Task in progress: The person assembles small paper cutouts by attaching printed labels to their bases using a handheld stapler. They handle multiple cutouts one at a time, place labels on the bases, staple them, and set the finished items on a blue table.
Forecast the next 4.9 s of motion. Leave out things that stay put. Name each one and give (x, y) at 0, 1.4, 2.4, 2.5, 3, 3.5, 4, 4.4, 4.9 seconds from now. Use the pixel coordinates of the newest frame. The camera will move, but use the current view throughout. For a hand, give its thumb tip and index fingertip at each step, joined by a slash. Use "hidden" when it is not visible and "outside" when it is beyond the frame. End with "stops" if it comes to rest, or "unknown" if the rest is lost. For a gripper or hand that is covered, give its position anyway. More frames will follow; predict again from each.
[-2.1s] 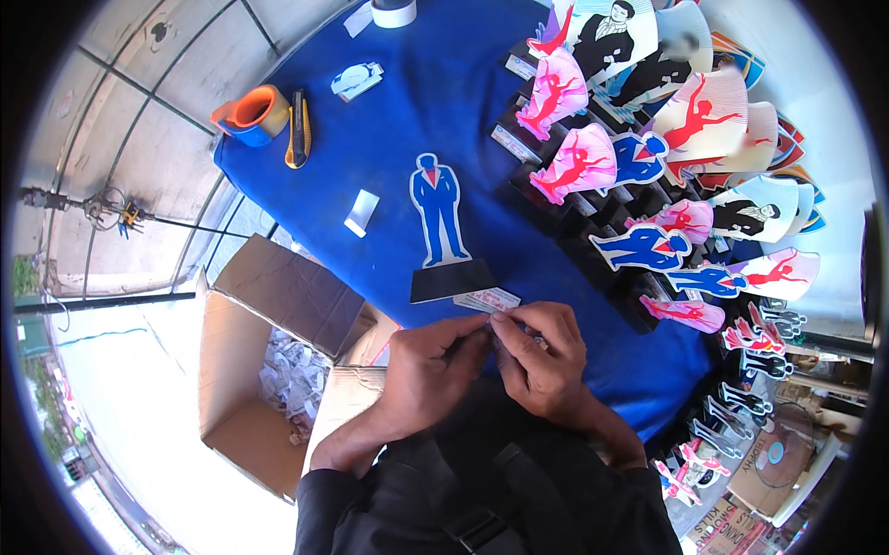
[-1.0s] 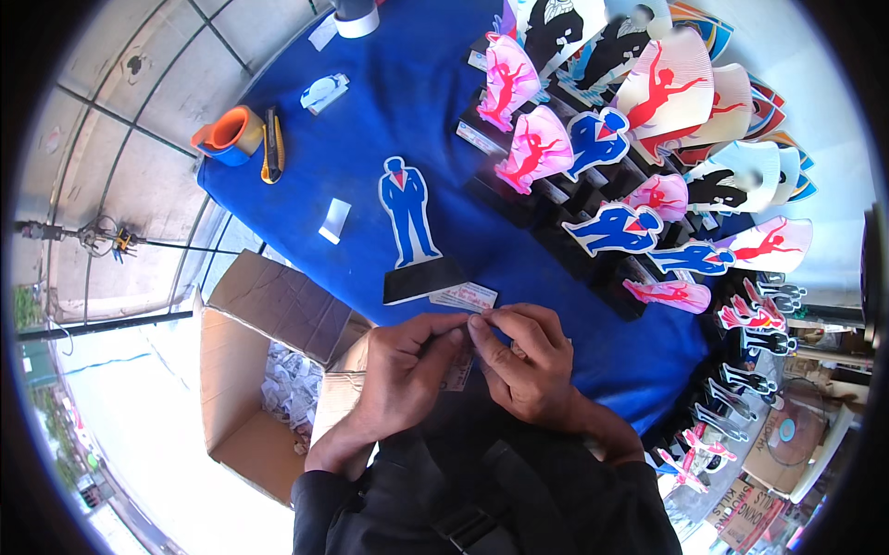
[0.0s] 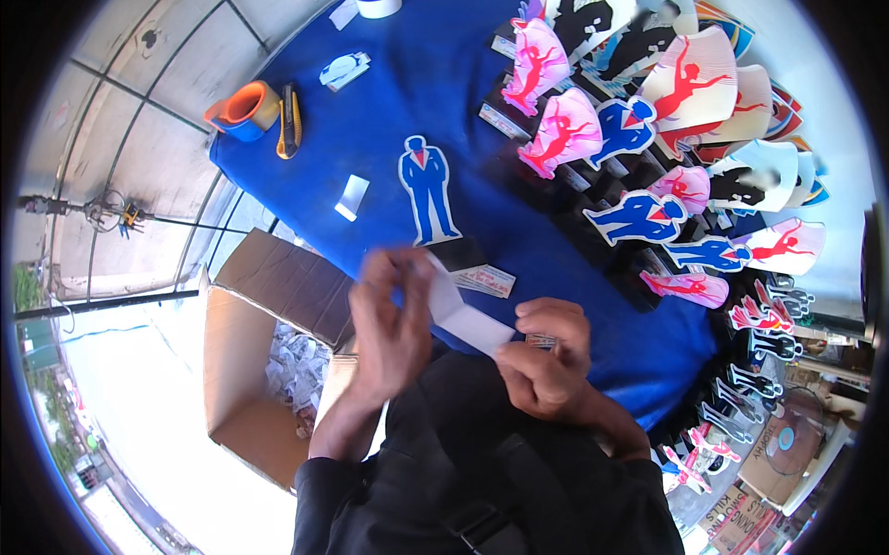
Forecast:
printed award label: (479, 330) (456, 280) (450, 276) (448, 275) (445, 275) (445, 275) (445, 275) (448, 283) (428, 283)
left hand: (417, 257)/(418, 258) (409, 305)/(405, 298) (419, 286)/(418, 306) (418, 283)/(416, 307) (416, 281)/(412, 312) (416, 285)/(412, 313) (415, 284)/(412, 311) (416, 291)/(403, 296) (430, 315)/(412, 271)
right hand: (501, 348)/(504, 347) (491, 279)/(499, 265) (485, 275)/(502, 232) (484, 276)/(501, 233) (482, 279)/(497, 236) (481, 279)/(496, 237) (482, 279)/(495, 235) (479, 281)/(498, 244) (419, 284)/(445, 217)

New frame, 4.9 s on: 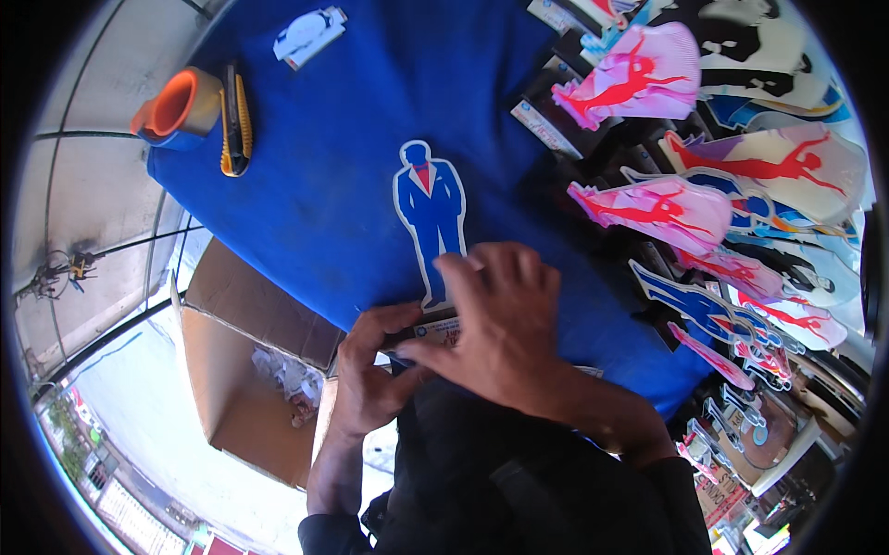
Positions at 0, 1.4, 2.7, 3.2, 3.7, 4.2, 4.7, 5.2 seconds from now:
blue suited man cutout trophy: (433, 233) (480, 80) (528, 99) stops
pink dancer cutout trophy: (645, 211) (645, 189) (550, 317) stops
printed award label: (436, 334) hidden (476, 146) stops
printed King of the Night label: hidden (524, 346) (495, 312) (493, 316) (475, 312) (495, 337) stops
printed Queen of the Night label: (564, 373) (564, 373) hidden hidden (575, 372) (569, 363) (574, 352) (576, 353)
left hand: (438, 366)/(414, 315) (461, 95)/(467, 80) (446, 307)/(450, 296) (446, 298)/(452, 282) (441, 283)/(444, 270) (468, 305)/(465, 278) (492, 340)/(494, 316) (525, 356)/(534, 338)
right hand: (426, 343)/(459, 264) (576, 247)/(600, 199) (538, 327)/(542, 320) (554, 334)/(564, 327) (577, 372)/(599, 354) (592, 362)/(596, 349) (589, 367)/(597, 353) (587, 364)/(599, 357)

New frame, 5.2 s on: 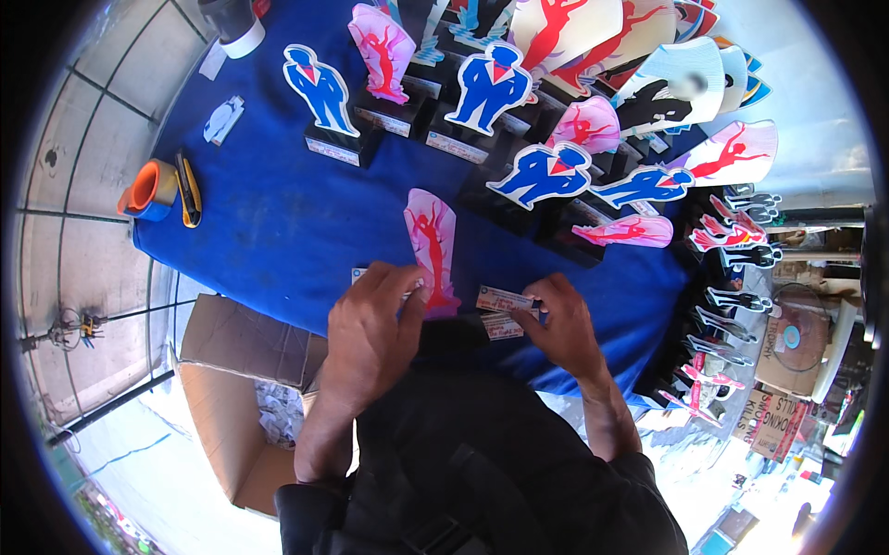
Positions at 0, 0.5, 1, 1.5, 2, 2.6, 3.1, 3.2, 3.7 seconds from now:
printed Queen of the Night label: (507, 301) (505, 328) (486, 324) (473, 346) (472, 350) (472, 357) (443, 350) (433, 337) (451, 327)
white backing paper strip: hidden hidden hidden hidden hidden hidden (399, 318) (314, 323) hidden
left hand: (416, 293)/(417, 274) (481, 343)/(499, 312) (466, 325)/(476, 306) (465, 325)/(480, 308) (467, 329)/(479, 313) (465, 330)/(476, 315) (364, 315)/(368, 311) (279, 336)/(287, 330) (300, 390)/(284, 378)
right hand: (524, 309)/(533, 298) (506, 329)/(511, 316) (494, 325)/(493, 304) (492, 329)/(488, 307) (491, 331)/(486, 311) (490, 334)/(484, 318) (476, 357)/(478, 361) (479, 350)/(487, 350) (493, 337)/(503, 316)

